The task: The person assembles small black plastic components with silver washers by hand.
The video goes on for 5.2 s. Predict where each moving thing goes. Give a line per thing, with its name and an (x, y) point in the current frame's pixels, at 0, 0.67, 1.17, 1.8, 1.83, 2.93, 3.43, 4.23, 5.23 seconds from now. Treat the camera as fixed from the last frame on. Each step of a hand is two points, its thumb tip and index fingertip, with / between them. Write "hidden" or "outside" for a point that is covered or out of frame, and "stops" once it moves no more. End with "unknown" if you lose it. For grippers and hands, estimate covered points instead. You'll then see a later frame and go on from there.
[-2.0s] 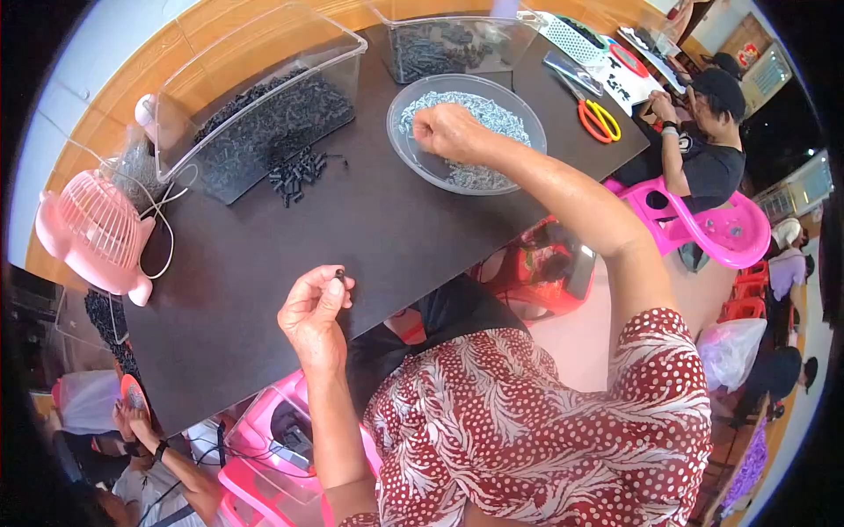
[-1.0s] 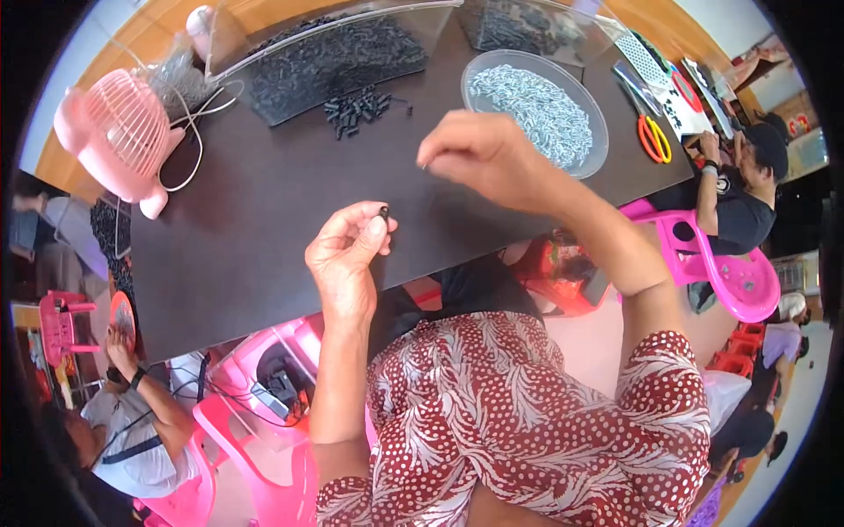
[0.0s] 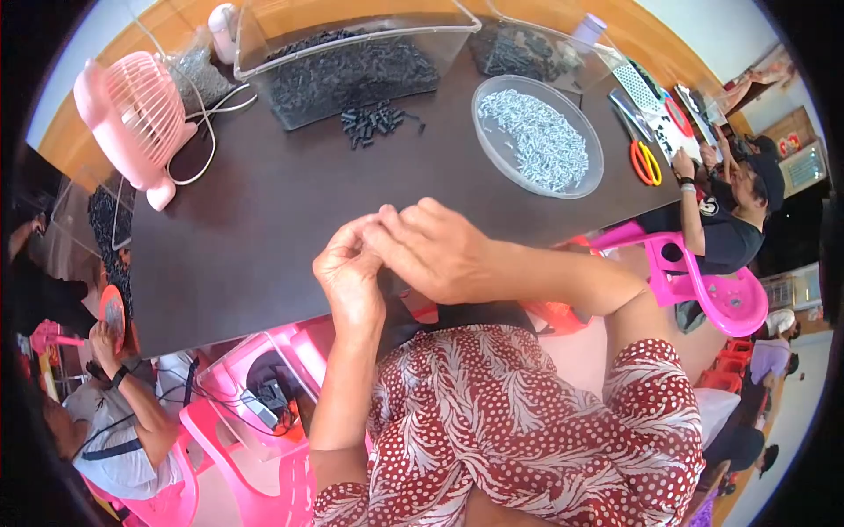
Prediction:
small black plastic sleeve: (391, 224) (381, 225) (382, 224) (385, 228) (385, 229) (395, 250) (389, 246) (394, 260) (395, 263)
small black plastic cap: hidden hidden hidden (391, 219) (391, 220) (395, 241) (386, 230) (392, 249) (393, 253)
left hand: (380, 232)/(377, 214) (382, 232)/(377, 219) (382, 234)/(378, 219) (384, 234)/(382, 221) (385, 234)/(383, 221) (379, 233)/(391, 234) (372, 228)/(386, 227) (370, 240)/(393, 246) (379, 253)/(397, 251)
right hand: (402, 263)/(381, 224) (429, 135)/(425, 129) (418, 142)/(405, 139) (402, 212)/(394, 206) (402, 213)/(394, 207) (399, 231)/(395, 218) (397, 267)/(381, 218) (398, 262)/(386, 232) (398, 264)/(389, 239)

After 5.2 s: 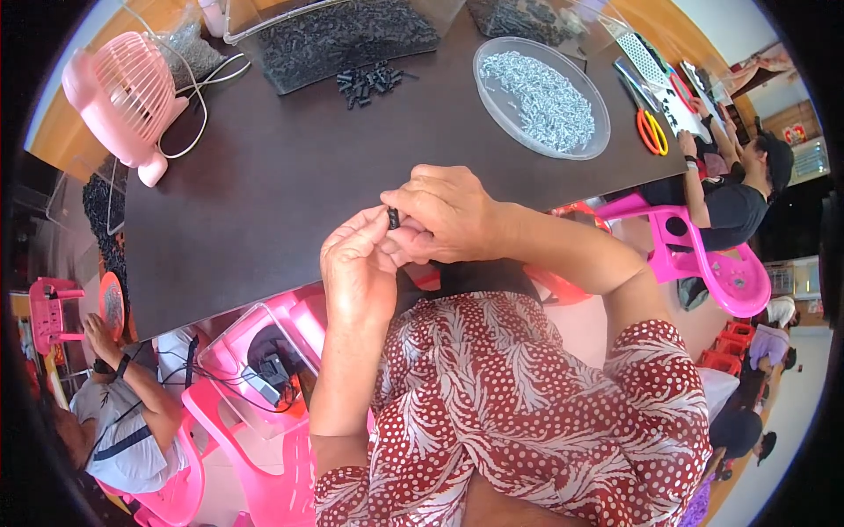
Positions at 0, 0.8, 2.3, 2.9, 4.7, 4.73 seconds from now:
small black plastic sleeve: (394, 223) (407, 206) hidden hidden hidden hidden
small black plastic cap: (392, 212) (406, 196) hidden hidden hidden hidden
left hand: (377, 213)/(396, 210) (381, 204)/(398, 193) (361, 169)/(365, 162) (361, 165)/(362, 157) (363, 151)/(362, 150) (370, 150)/(369, 148)
right hand: (397, 225)/(388, 196) (408, 211)/(403, 184) (418, 80)/(423, 80) (421, 98)/(424, 101) (423, 134)/(419, 123) (421, 139)/(416, 128)

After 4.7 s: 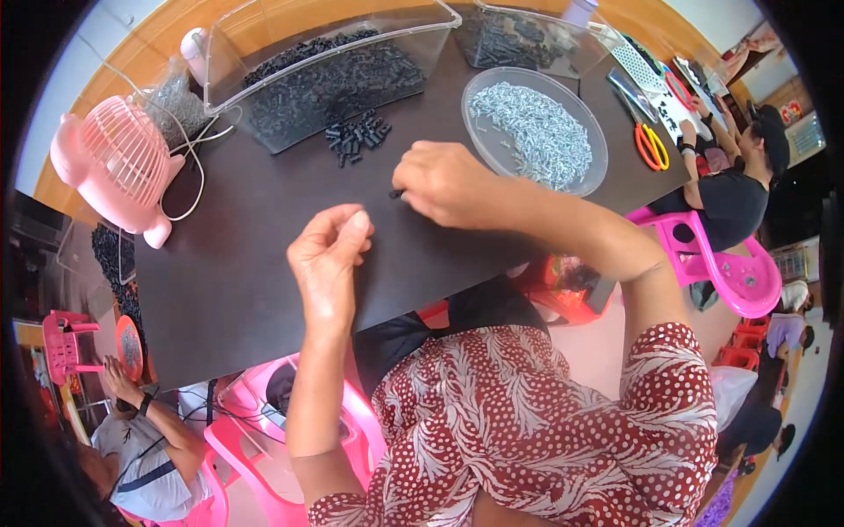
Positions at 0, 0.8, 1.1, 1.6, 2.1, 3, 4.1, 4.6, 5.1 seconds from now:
small black plastic sleeve: (396, 194) (414, 227) (413, 238) (415, 238) (415, 236) (412, 242) (377, 233) hidden hidden
small silver metal spring: hidden hidden hidden hidden hidden (411, 239) (378, 229) hidden hidden
left hand: (361, 215)/(360, 210) (407, 230)/(408, 222) (413, 242)/(410, 230) (410, 238)/(409, 235) (412, 239)/(409, 232) (410, 243)/(409, 234) (378, 239)/(374, 230) unknown
right hand: (411, 195)/(405, 185) (425, 223)/(425, 213) (426, 234)/(426, 225) (485, 129)/(484, 125) (481, 123)/(486, 121) (424, 239)/(418, 233) (403, 127)/(393, 122) (387, 114)/(386, 113) (374, 138)/(369, 133)

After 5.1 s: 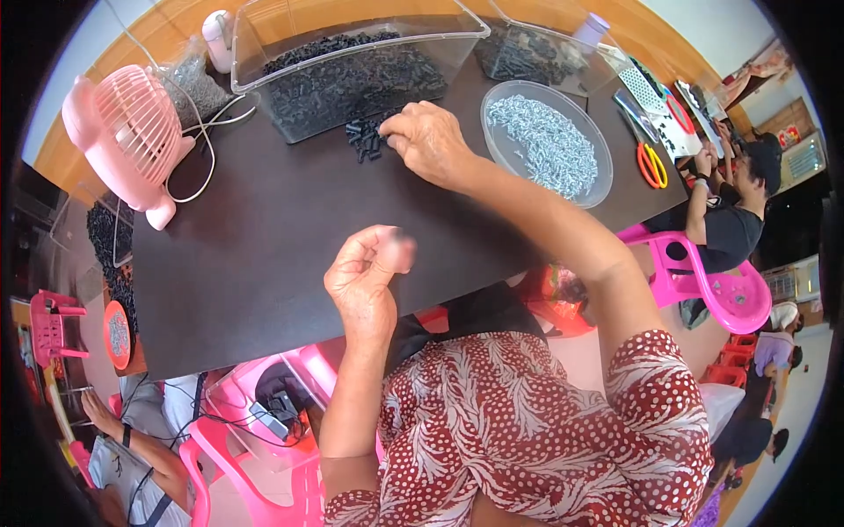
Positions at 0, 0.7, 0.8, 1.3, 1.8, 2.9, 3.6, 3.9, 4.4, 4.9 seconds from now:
small black plastic sleeve: hidden (395, 235) (393, 235) (390, 234) (404, 237) (419, 256) (418, 253) (418, 263) (414, 257) (414, 265)
small black plastic cap: hidden hidden hidden (398, 202) (404, 229) (419, 245) (417, 247) (417, 253) (412, 245) (415, 255)
right hand: (393, 137)/(389, 132) (368, 169)/(369, 162) (369, 168)/(371, 161) (410, 202)/(403, 197) (414, 221)/(409, 215) (428, 235)/(425, 231) (425, 246)/(423, 234) (420, 252)/(421, 231) (416, 274)/(406, 231) (422, 265)/(414, 243)

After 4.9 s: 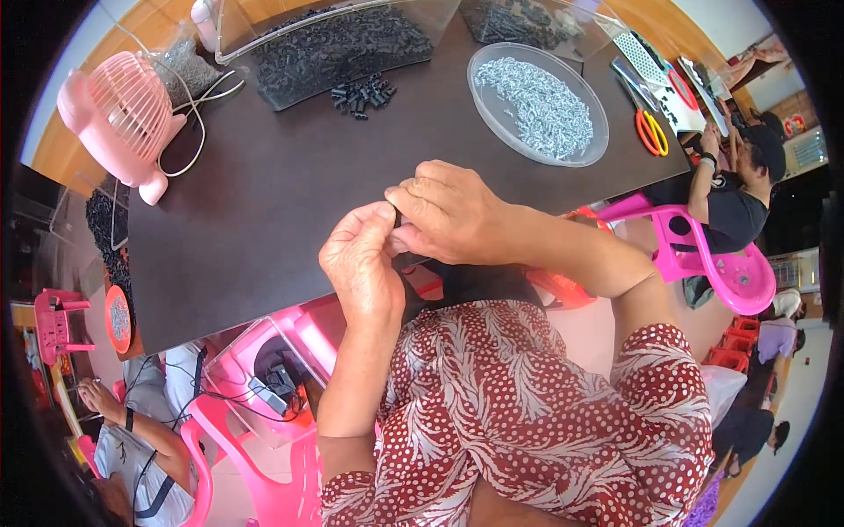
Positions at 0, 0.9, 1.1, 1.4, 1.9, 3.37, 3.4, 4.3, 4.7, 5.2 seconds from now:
small black plastic sleeve: hidden hidden hidden hidden hidden hidden hidden hidden (355, 158) (366, 182)
left hand: (379, 209)/(385, 206) (381, 220)/(399, 217) (383, 222)/(401, 219) (384, 222)/(401, 222) (381, 218)/(405, 210) (317, 109)/(325, 96) (317, 109)/(325, 97) (319, 130)/(317, 118) (354, 158)/(355, 142) (353, 178)/(358, 170)
right hand: (406, 222)/(394, 196) (405, 228)/(391, 203) (406, 231)/(393, 207) (407, 238)/(407, 218) (411, 226)/(400, 200) outside outside (479, 89)/(476, 80) (419, 141)/(408, 131) (396, 183)/(384, 162)

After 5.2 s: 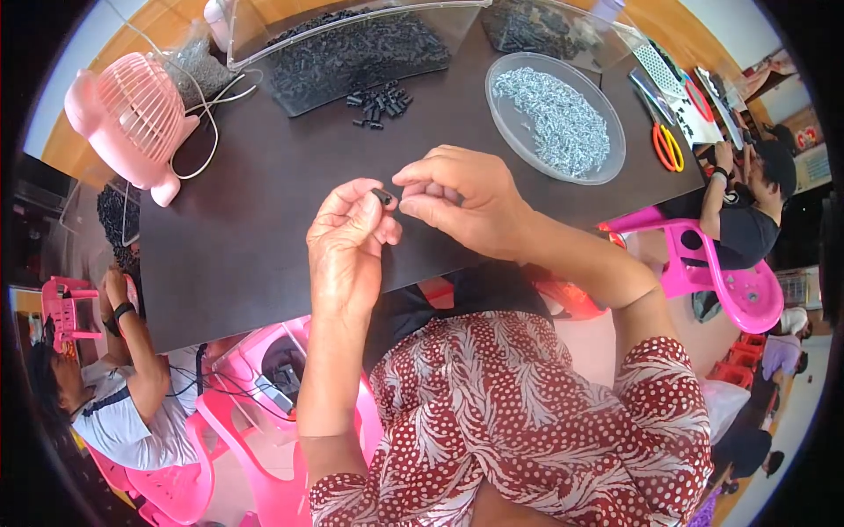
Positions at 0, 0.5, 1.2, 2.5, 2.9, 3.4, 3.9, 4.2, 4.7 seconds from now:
small black plastic sleeve: (382, 196) (408, 207) (417, 214) (445, 180) (469, 142) (422, 141) (409, 155) (417, 162) (393, 160)
small silver metal spring: hidden hidden hidden (523, 123) (477, 141) (436, 162) (417, 171) (420, 173) (396, 172)
left hand: (370, 193)/(375, 184) (401, 211)/(401, 198) (415, 219)/(415, 209) (446, 187)/(442, 176) (470, 148)/(466, 137) (423, 145)/(421, 142) (404, 158)/(404, 156) (408, 166)/(410, 161) (385, 167)/(383, 161)
right hand: (413, 200)/(401, 179) (420, 206)/(418, 195) (539, 122)/(538, 119) (527, 121)/(529, 129) (480, 140)/(476, 143) (445, 158)/(442, 157) (426, 172)/(426, 166) (431, 173)/(429, 165) (409, 174)/(406, 165)

